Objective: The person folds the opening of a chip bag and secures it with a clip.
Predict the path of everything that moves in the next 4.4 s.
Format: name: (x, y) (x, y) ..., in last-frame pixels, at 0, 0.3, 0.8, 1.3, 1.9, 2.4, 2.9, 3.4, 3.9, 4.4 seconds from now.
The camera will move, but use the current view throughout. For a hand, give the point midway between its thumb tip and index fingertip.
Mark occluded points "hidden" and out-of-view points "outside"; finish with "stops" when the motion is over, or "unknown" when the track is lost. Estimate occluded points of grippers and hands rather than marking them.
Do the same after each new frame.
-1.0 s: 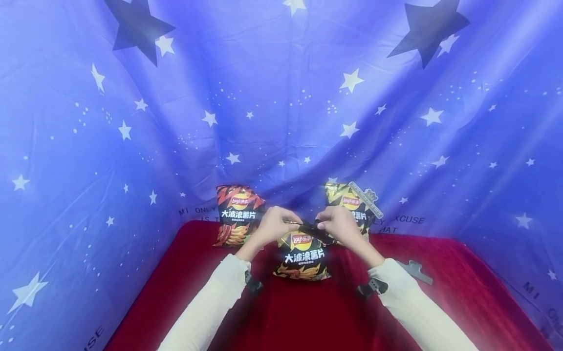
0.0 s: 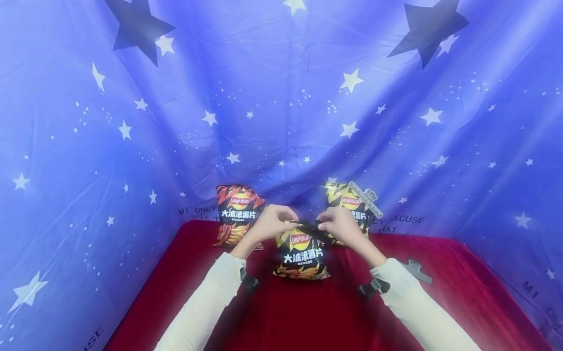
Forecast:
left hand: (305, 224) (305, 224) (305, 224) (309, 224) (310, 224) (310, 224) (309, 222) (290, 222) (292, 235) (294, 229)
right hand: (325, 224) (324, 224) (323, 224) (323, 223) (324, 223) (322, 224) (323, 223) (328, 225) (332, 240) (335, 241)

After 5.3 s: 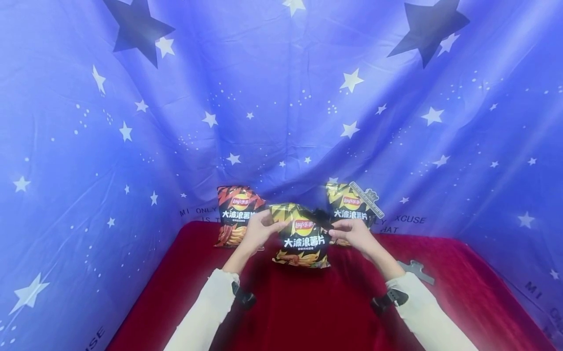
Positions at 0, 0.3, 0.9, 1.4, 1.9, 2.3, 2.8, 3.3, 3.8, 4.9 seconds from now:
yellow and black chip bag: (301, 236) (300, 228) (303, 223) (306, 223) (305, 223) (307, 221) (307, 221) (306, 222) (308, 220) (311, 222)
black bag clip: (318, 216) (317, 208) (319, 204) (321, 203) (321, 204) (321, 202) (322, 202) (321, 203) (322, 202) (325, 203)
left hand: (289, 225) (287, 216) (293, 211) (295, 213) (298, 218) (300, 214) (299, 216) (296, 217) (298, 216) (300, 214)
right hand: (336, 231) (335, 223) (336, 217) (338, 218) (339, 218) (339, 215) (341, 217) (339, 216) (342, 217) (345, 217)

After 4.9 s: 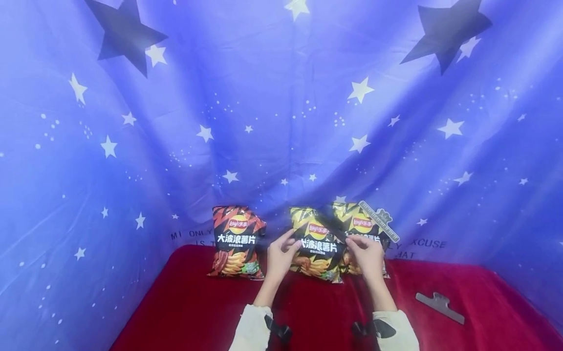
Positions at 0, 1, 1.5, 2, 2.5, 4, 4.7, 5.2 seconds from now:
yellow and black chip bag: (317, 245) (314, 226) stops
red and black chip bag: (237, 242) (237, 242) (237, 238) (239, 239) (239, 238) (295, 241) (308, 247) (308, 257)
left hand: (305, 236) (244, 208) (223, 219) (223, 227) (227, 229) (276, 228) (293, 236) (293, 245)
right hand: (356, 240) (339, 218) (289, 216) (277, 231) (271, 236) (327, 238) (345, 252) (345, 263)

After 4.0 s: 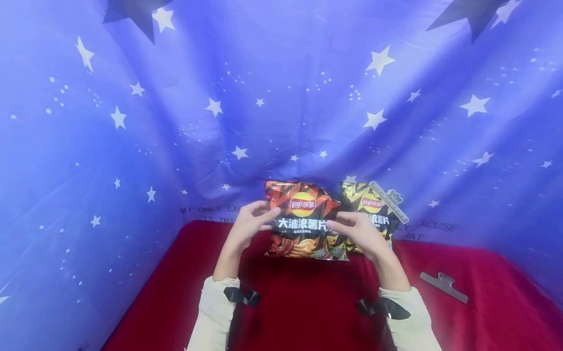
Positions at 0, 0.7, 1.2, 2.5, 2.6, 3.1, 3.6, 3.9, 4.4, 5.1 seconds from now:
red and black chip bag: (304, 222) (317, 229) (316, 239) (314, 246) (315, 245) (315, 249) stops
left hand: (284, 209) (302, 217) (301, 227) (295, 206) (303, 204) (325, 211) (324, 213) (319, 212) (314, 211) (319, 212)
right hand: (337, 220) (355, 234) (354, 245) (350, 239) (351, 239) (350, 241) stops

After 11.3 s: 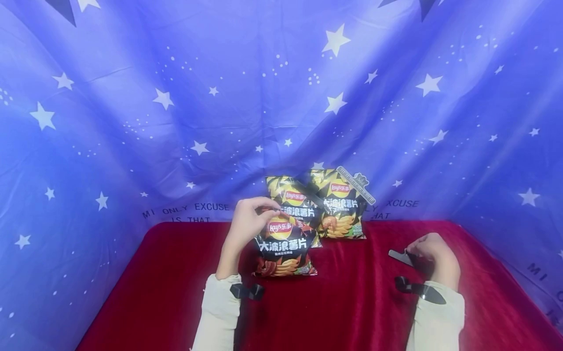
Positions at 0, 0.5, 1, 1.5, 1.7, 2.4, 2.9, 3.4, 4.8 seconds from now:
dark gray bag clip: (408, 259) (403, 260) (392, 247) (380, 234) (371, 222) (352, 202) (345, 202) (335, 205) (325, 211)

